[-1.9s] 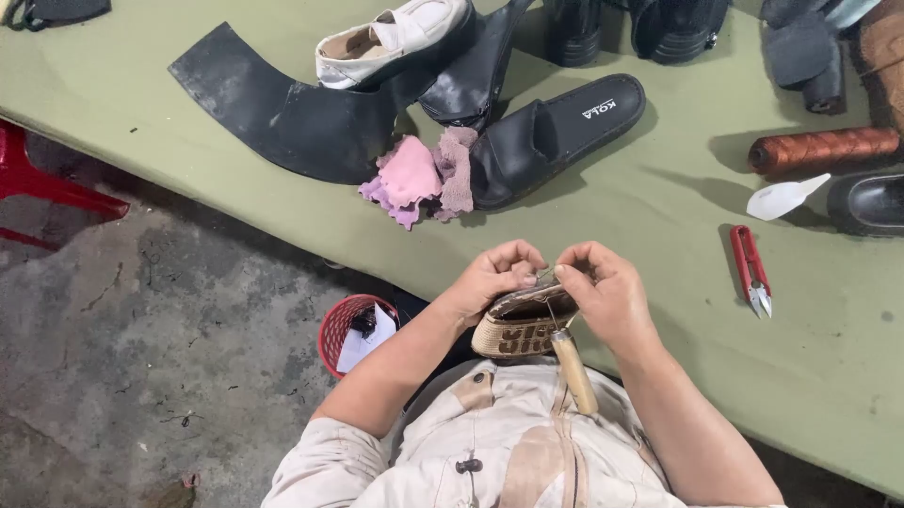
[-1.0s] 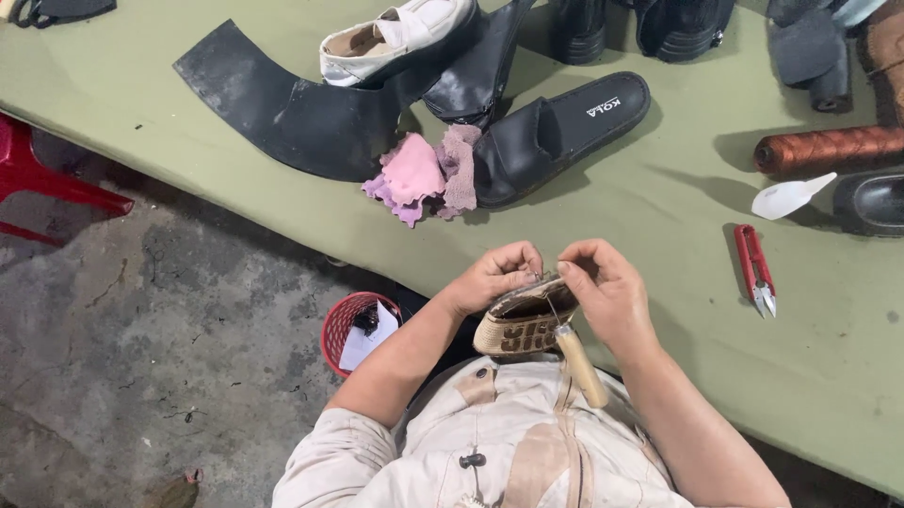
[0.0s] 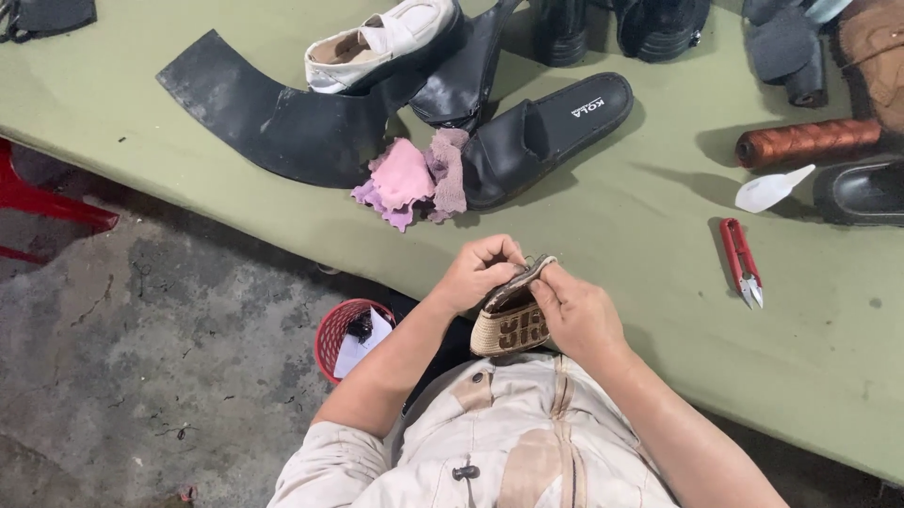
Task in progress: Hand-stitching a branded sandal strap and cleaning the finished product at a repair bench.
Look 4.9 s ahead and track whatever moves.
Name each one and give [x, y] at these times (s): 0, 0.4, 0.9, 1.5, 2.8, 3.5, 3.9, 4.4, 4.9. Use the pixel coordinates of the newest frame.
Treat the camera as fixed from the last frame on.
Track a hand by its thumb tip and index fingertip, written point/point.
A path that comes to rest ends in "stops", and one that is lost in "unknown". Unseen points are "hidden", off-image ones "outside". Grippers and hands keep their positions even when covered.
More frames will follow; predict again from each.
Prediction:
brown slide sandal with woven logo strap: [511, 310] [511, 310] [530, 294] [530, 298] [527, 292] [517, 282] stops
wooden-handled stitching awl: [560, 330] [550, 311] [537, 286] [545, 286] [594, 270] [610, 262] [687, 247] stops
left hand: [522, 270]/[523, 268] [517, 272]/[522, 271] [521, 260]/[521, 251] [523, 258]/[526, 250] [542, 228]/[545, 215] [510, 227]/[516, 208] [524, 232]/[523, 222] [525, 222]/[523, 221] [523, 219]/[517, 220]
right hand: [536, 284]/[544, 297] [536, 279]/[543, 285] [534, 296]/[533, 307] [538, 305]/[550, 304] [601, 263]/[587, 237] [604, 265]/[613, 242] [543, 239]/[543, 219] [545, 222]/[544, 226] [540, 234]/[541, 218]

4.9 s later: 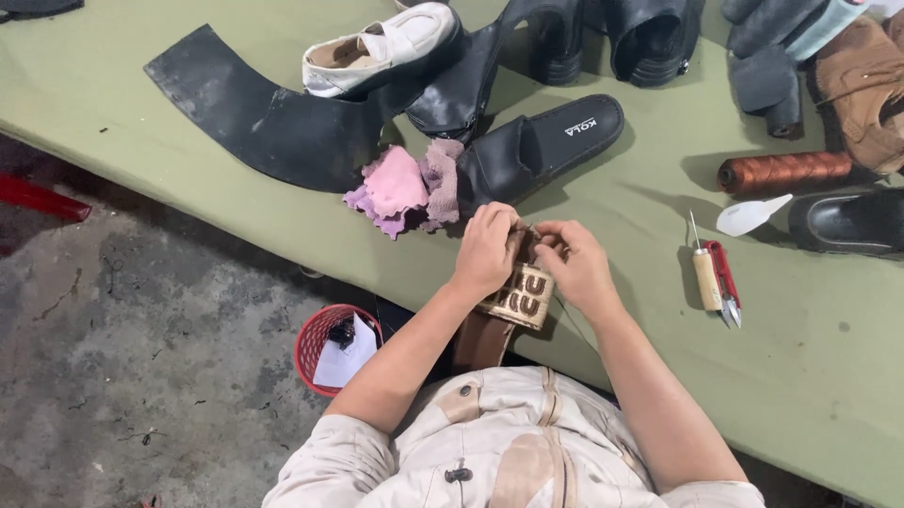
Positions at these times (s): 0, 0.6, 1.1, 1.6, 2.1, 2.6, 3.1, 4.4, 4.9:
right hand: [537, 248]/[539, 232] [525, 233]/[525, 230] [546, 244]/[541, 231] [598, 281]/[594, 279] [534, 223]/[534, 221] [528, 236]/[521, 233] [523, 237]/[518, 233] [534, 238]/[531, 237] [527, 243]/[528, 242]

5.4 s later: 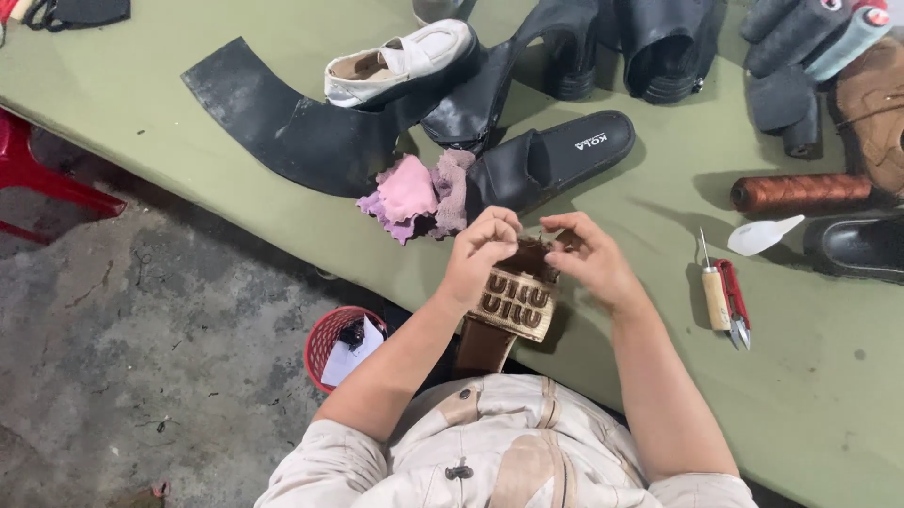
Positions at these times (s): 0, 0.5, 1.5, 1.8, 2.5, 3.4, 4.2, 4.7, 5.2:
brown slide sandal with woven logo strap: [508, 306] [505, 313] [507, 310] [516, 335] [509, 344] [510, 348] [510, 339] [507, 336] [512, 341]
left hand: [514, 246]/[511, 252] [564, 254]/[561, 248] [528, 242]/[533, 249] [545, 290]/[549, 290] [530, 311]/[534, 299] [524, 318]/[526, 320] [493, 287]/[499, 298] [482, 275]/[477, 288] [503, 311]/[498, 320]
right hand: [544, 262]/[546, 223] [583, 292]/[573, 285] [598, 309]/[618, 259] [564, 308]/[554, 284] [538, 308]/[528, 286] [550, 343]/[546, 346] [546, 365]/[536, 361] [566, 382]/[549, 378] [561, 401]/[553, 412]

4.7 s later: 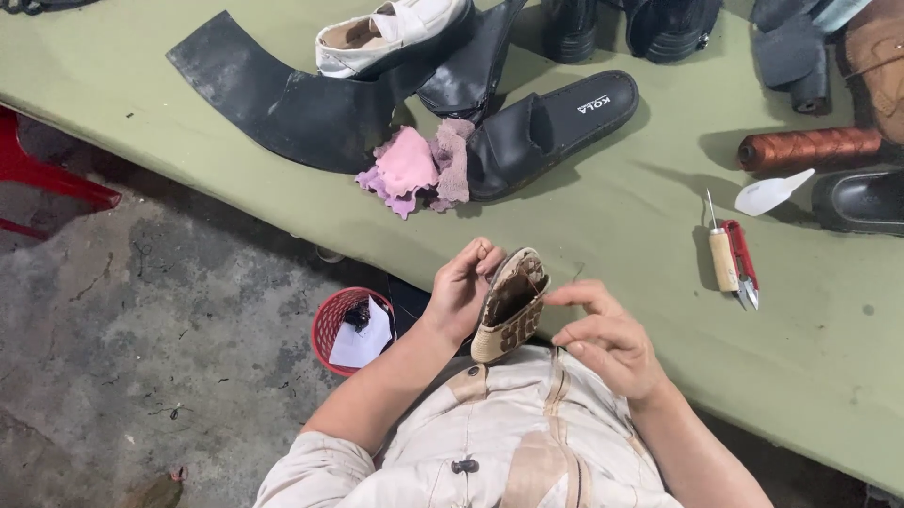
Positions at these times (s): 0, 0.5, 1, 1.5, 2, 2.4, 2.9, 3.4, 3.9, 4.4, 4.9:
brown slide sandal with woven logo strap: [510, 305] [515, 311] [511, 310] [506, 330] [510, 310] [513, 320] [522, 309] [518, 306] [528, 312] [517, 302] [537, 286]
left hand: [483, 245]/[478, 258] [505, 281]/[500, 290] [483, 273]/[467, 302] [501, 289]/[477, 306] [484, 261]/[480, 285] [492, 268]/[475, 285] [530, 304]/[519, 272] [523, 268]/[517, 269] [544, 273]/[529, 279] [524, 250]/[515, 265] [529, 258]/[521, 267]
right hand: [570, 345]/[554, 343] [566, 363]/[558, 375] [575, 360]/[566, 373] [595, 355]/[616, 373] [621, 320]/[638, 305] [543, 283]/[531, 273] [560, 262]/[538, 253] [541, 280]/[537, 255] [567, 247]/[554, 266] [543, 297]/[547, 305] [495, 317]/[508, 340]

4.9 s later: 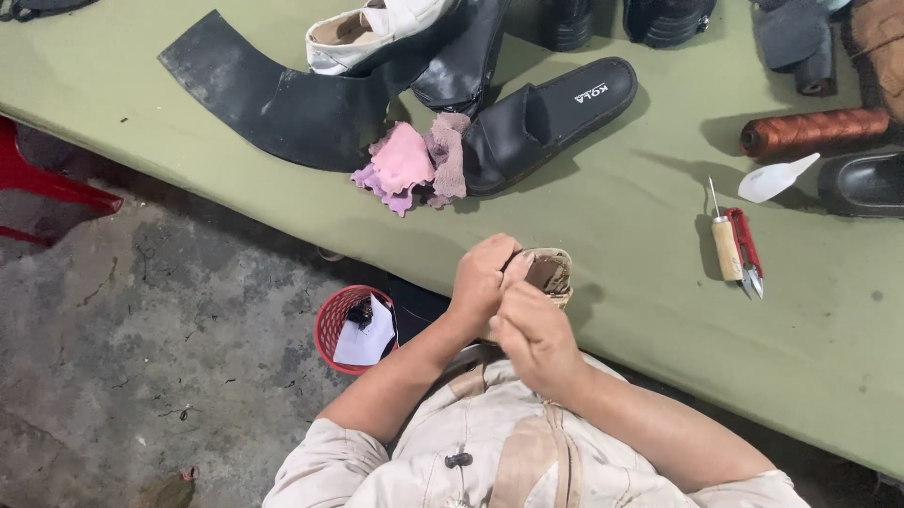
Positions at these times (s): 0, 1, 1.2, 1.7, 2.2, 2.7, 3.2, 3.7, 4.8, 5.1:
brown slide sandal with woven logo strap: [537, 282] [522, 306] [527, 302] [529, 315] [538, 317] [493, 269] [505, 274] [511, 269] [588, 235] [605, 241]
wooden-handled stitching awl: [725, 244] [725, 244] [725, 244] [725, 244] [725, 244] [725, 244] [725, 244] [713, 243] [700, 241] [703, 240]
red thread snips: [744, 251] [744, 251] [744, 251] [744, 251] [744, 251] [744, 251] [744, 251] [728, 228] [721, 245] [727, 249]
left hand: [527, 254]/[520, 263] [531, 246]/[517, 268] [527, 240]/[512, 268] [551, 264]/[526, 277] [463, 208]/[463, 196] [492, 216]/[484, 225] [507, 221]/[511, 218] [511, 219]/[514, 225] [514, 228]/[511, 222] [440, 178]/[446, 161]
right hand: [494, 316]/[508, 339] [532, 266]/[536, 246] [553, 248]/[546, 253] [581, 257]/[556, 263] [612, 256]/[570, 256] [892, 287]/[858, 298] [875, 328]/[850, 305] [716, 273]/[731, 253] [725, 259]/[734, 247] [734, 256]/[739, 248]

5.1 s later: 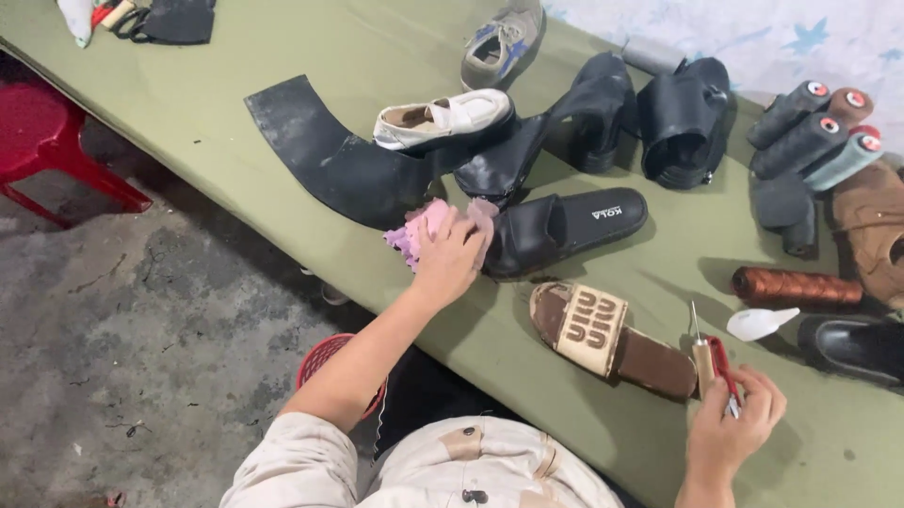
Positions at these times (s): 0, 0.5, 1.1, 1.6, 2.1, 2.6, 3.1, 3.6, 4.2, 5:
brown slide sandal with woven logo strap: [610, 339] [610, 339] [608, 337] [596, 330] [585, 328] [584, 325] [589, 326] [586, 320] [596, 328] [461, 236]
mauve cleaning rag: [479, 223] [579, 332] [705, 372] [654, 351] [647, 339] [603, 339] [620, 351] [647, 344] [743, 454] [666, 473]
left hand: [470, 251]/[480, 238] [573, 329]/[584, 331] [580, 377]/[580, 296] [573, 371]/[574, 290] [573, 370]/[581, 291] [576, 367]/[578, 291] [576, 367]/[577, 286] [570, 358]/[575, 291] [574, 335]/[559, 283] [420, 270]/[433, 240]
right hand: [727, 382]/[732, 375] [629, 401]/[686, 369] [712, 371]/[723, 350] [616, 370]/[610, 359] [577, 332]/[585, 335] [600, 342]/[608, 340] [634, 369]/[619, 353] [585, 332]/[586, 338] [773, 481]/[765, 435] [698, 487]/[662, 490]

